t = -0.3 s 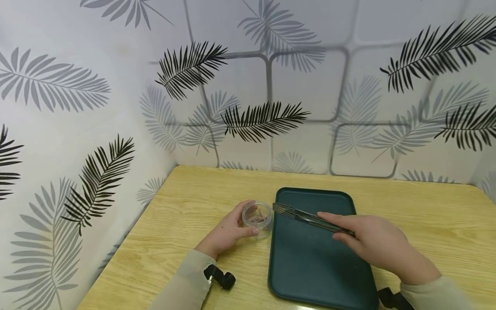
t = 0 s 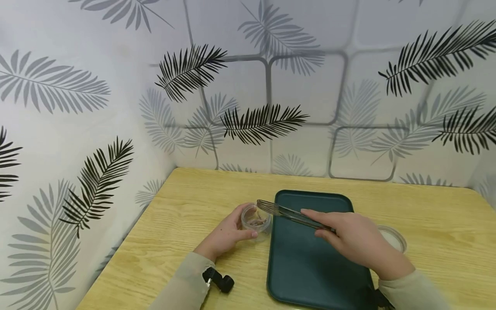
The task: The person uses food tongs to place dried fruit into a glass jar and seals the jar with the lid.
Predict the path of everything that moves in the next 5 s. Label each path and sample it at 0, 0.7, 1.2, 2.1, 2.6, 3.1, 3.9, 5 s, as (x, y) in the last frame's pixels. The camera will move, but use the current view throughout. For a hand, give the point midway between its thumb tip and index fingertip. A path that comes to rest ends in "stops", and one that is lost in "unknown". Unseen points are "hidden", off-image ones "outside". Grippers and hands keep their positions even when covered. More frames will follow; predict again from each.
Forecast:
metal food tongs: (299, 218) (300, 226) (318, 228) (392, 227) (429, 237) (431, 246) (446, 252) (446, 252)
right hand: (304, 219) (304, 222) (315, 217) (377, 212) (414, 222) (410, 240) (384, 228) (380, 235)

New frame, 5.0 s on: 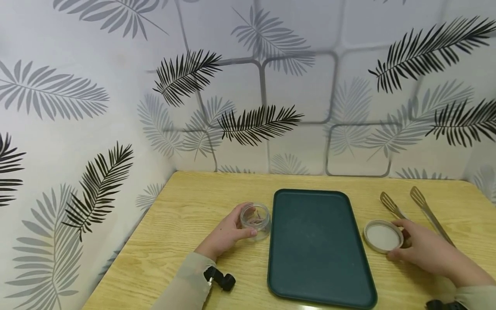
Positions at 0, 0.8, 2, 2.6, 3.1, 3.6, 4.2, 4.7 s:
round white jar lid: (383, 236) (374, 224) (351, 218) (276, 219) (258, 219) stops
right hand: (378, 230) (367, 214) (342, 208) (274, 210) (257, 211) (257, 210) (255, 213) (256, 208)

